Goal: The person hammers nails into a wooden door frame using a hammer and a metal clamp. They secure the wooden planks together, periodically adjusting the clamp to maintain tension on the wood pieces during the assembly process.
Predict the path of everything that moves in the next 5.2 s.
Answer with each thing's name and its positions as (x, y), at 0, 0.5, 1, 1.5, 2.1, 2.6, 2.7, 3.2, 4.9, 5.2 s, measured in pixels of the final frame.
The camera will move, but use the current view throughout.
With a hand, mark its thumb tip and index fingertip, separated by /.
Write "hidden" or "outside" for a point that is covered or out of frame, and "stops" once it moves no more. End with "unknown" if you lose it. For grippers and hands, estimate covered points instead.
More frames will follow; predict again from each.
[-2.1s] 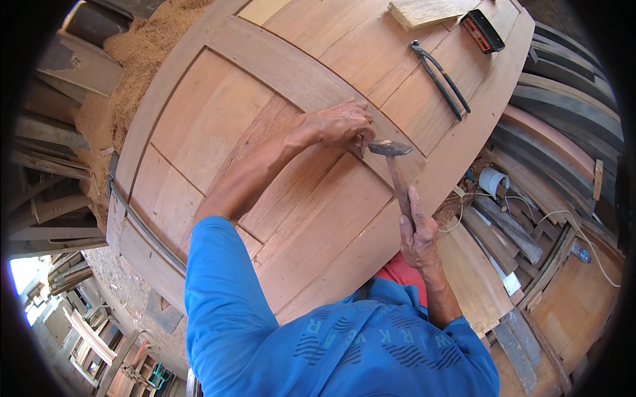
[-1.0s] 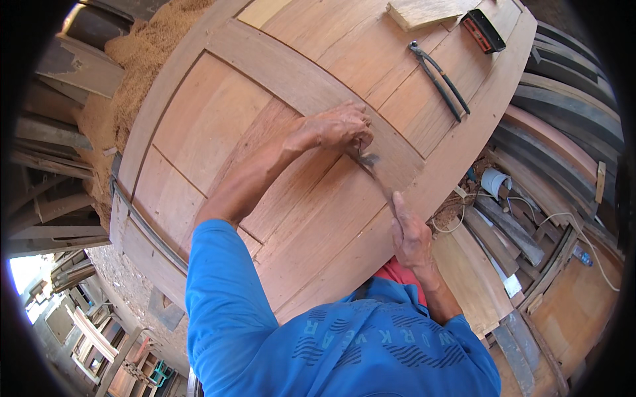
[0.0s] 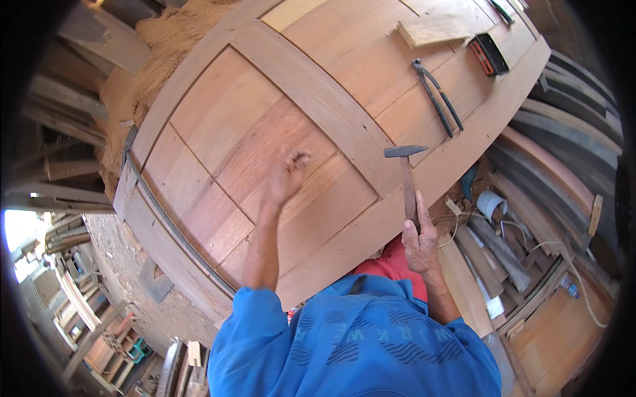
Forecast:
wooden-handled hammer: (408, 179) (395, 133) (390, 114) (350, 118) (346, 118) (346, 118) (346, 118) (354, 111) (375, 85) (375, 85)
long metal nail: (297, 159) (339, 178) (370, 159) (367, 160) (371, 147) (354, 145) (355, 145) (355, 135) (355, 135) (355, 128)
left hand: (305, 158)/(307, 154) (344, 182)/(342, 183) (374, 160)/(378, 160) (375, 165)/(375, 170) (380, 147)/(378, 149) (387, 153)/(370, 157) (388, 152)/(369, 156) (385, 164)/(369, 170) (371, 169)/(353, 173) (373, 171)/(355, 172)
right hand: (408, 221)/(420, 193) (430, 161)/(416, 129) (432, 134)/(411, 108) (382, 129)/(374, 114) (369, 151)/(368, 147) (356, 150)/(356, 146) (356, 150)/(357, 144) (379, 118)/(360, 99) (377, 111)/(365, 101) (368, 132)/(364, 126)

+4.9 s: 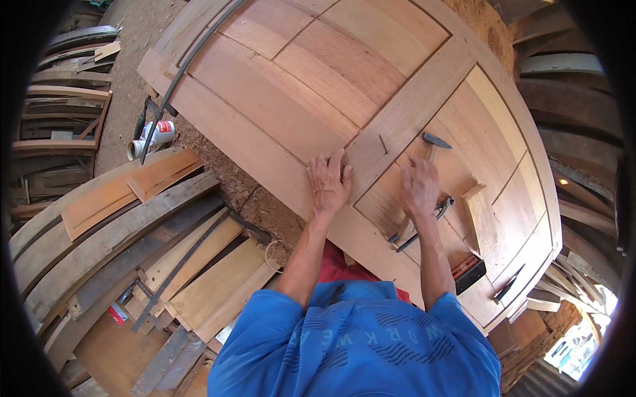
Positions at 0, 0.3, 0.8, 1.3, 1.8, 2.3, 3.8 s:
wooden-handled hammer: (430, 162) (430, 162) (430, 162) (427, 170) (392, 158) (375, 158) (416, 195)
long metal nail: (383, 145) (382, 149) (338, 173) (344, 150) (347, 152) (347, 148) (339, 165)
left hand: (347, 168)/(340, 150) (347, 169)/(344, 151) (346, 184)/(351, 176) (340, 150)/(340, 145) (345, 159)/(344, 155) (348, 159)/(346, 157) (332, 165)/(335, 161)
right hand: (404, 168)/(412, 156) (383, 160)/(388, 157) (410, 181)/(423, 173) (412, 187)/(423, 182) (393, 183)/(399, 152) (381, 186)/(381, 154) (401, 209)/(413, 208)

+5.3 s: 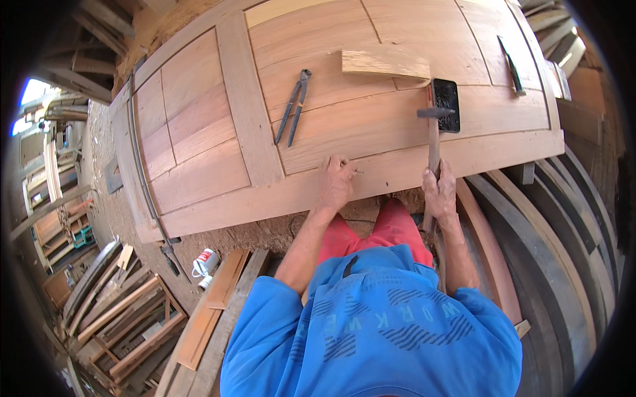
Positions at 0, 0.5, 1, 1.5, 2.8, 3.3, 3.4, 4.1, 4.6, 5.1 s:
wooden-handled hammer: (434, 142) (412, 190) (393, 196) (379, 188) (388, 221) (384, 226) (373, 185) (395, 202) (374, 184) (425, 184)
long metal nail: (358, 173) (366, 159) (365, 156) (368, 155) (368, 156) (369, 157) (369, 154) (367, 157) (367, 156) (367, 150)
left hand: (351, 173)/(354, 169) (360, 156)/(364, 154) (360, 153)/(362, 152) (360, 150)/(366, 149) (353, 150)/(366, 149) (355, 150)/(365, 151) (353, 151)/(362, 152) (359, 149)/(364, 151) (353, 150)/(363, 150) (359, 146)/(364, 145)
right hand: (428, 168)/(430, 163) (392, 217)/(402, 206) (366, 225)/(393, 212) (360, 218)/(382, 203) (357, 222)/(386, 216) (359, 224)/(384, 214) (358, 221)/(380, 204) (368, 227)/(396, 217) (360, 218)/(383, 203) (396, 200)/(403, 200)

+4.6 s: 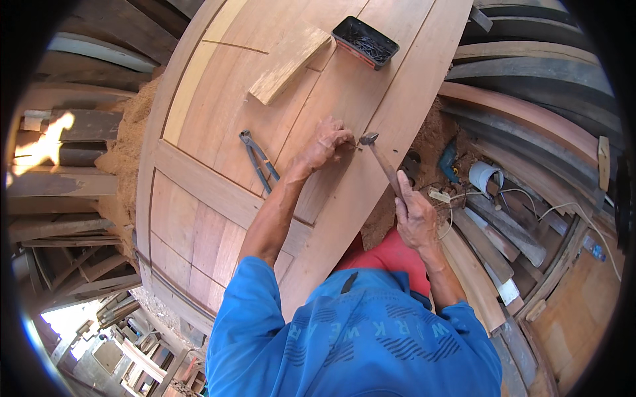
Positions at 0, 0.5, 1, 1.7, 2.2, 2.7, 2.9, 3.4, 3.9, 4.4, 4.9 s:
wooden-handled hammer: (383, 164) (421, 120) (400, 30) (476, 65) (480, 73) (450, 64) (447, 61) (459, 66) (451, 68) (459, 57) (449, 71)
long metal nail: (357, 147) (351, 142) hidden hidden (403, 57) stops
black and red box of nails: (365, 43) (365, 43) (359, 39) (308, 38) stops
left hand: (342, 154)/(349, 146) (343, 146)/(345, 141) (373, 185)/(373, 177) (392, 58)/(395, 55) (392, 53)/(398, 51) stops
right hand: (399, 203)/(405, 172) (413, 158)/(419, 152) (375, 48)/(382, 53) (476, 92)/(473, 91) (475, 98)/(473, 98) (456, 93)/(463, 75) (454, 90)/(461, 70) (457, 90)/(465, 70) (455, 92)/(463, 72) (460, 83)/(467, 64) (453, 95)/(459, 78)

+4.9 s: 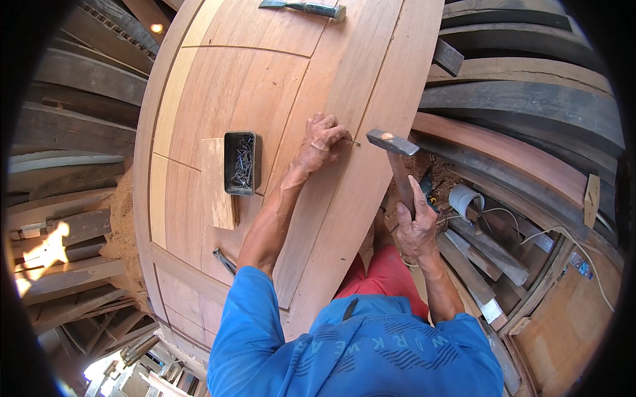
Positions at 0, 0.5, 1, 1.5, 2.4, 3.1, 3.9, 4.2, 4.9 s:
wooden-handled hammer: (399, 170) (425, 189) (384, 163) (416, 174) (420, 190) (425, 170) (449, 152) (450, 99) (473, 56)
long metal nail: (354, 142) (353, 141) (354, 142) (354, 141) (355, 143) (353, 143) (363, 143) (367, 144) (396, 22)
left hand: (344, 142)/(347, 139) (344, 144)/(347, 140) (341, 147)/(346, 140) (342, 144)/(346, 138) (338, 149)/(346, 141) (341, 149)/(345, 145) (358, 169)/(361, 162) (357, 144)/(359, 139) (384, 22)/(388, 19)
right hand: (400, 204)/(410, 177) (406, 207)/(419, 178) (396, 201)/(405, 173) (407, 207)/(421, 176) (404, 208)/(413, 183) (408, 207)/(422, 181) (435, 190)/(432, 179) (443, 134)/(437, 126) (476, 82)/(471, 78)

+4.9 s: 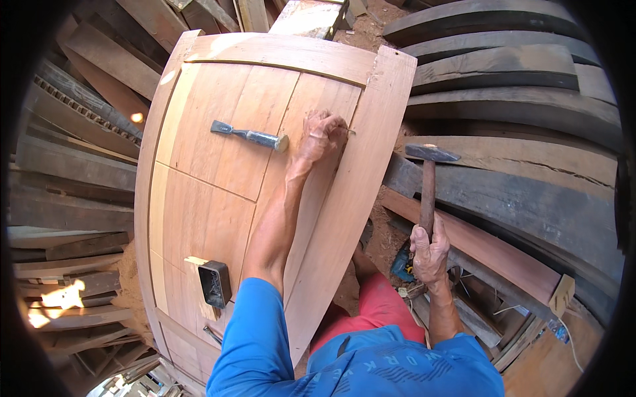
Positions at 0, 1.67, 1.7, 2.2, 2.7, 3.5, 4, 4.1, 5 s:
wooden-handled hammer: (428, 184) (421, 150) (400, 148) (383, 134) (414, 134) (387, 123) (265, 102) (249, 113) (276, 254)
long metal nail: (351, 131) (353, 132) (354, 131) (352, 130) (327, 143) (340, 156) (354, 236) (354, 234) (304, 333)
blue-grey chisel: (249, 135) (249, 135) (249, 135) (249, 135) (249, 135) (249, 135) (249, 135) (243, 131) (274, 286)
left hand: (338, 131)/(342, 129) (339, 137)/(345, 128) (342, 138)/(346, 130) (341, 134)/(345, 128) (329, 147)/(326, 145) (335, 162)/(332, 159) (351, 244)/(344, 239) (352, 243)/(345, 238) (304, 337)/(300, 334)
right hand: (419, 227)/(422, 209) (405, 188)/(411, 156) (404, 189)/(404, 157) (400, 183)/(404, 148) (416, 182)/(423, 150) (396, 161)/(399, 144) (280, 132)/(289, 123) (270, 135)/(279, 129) (284, 278)/(295, 271)

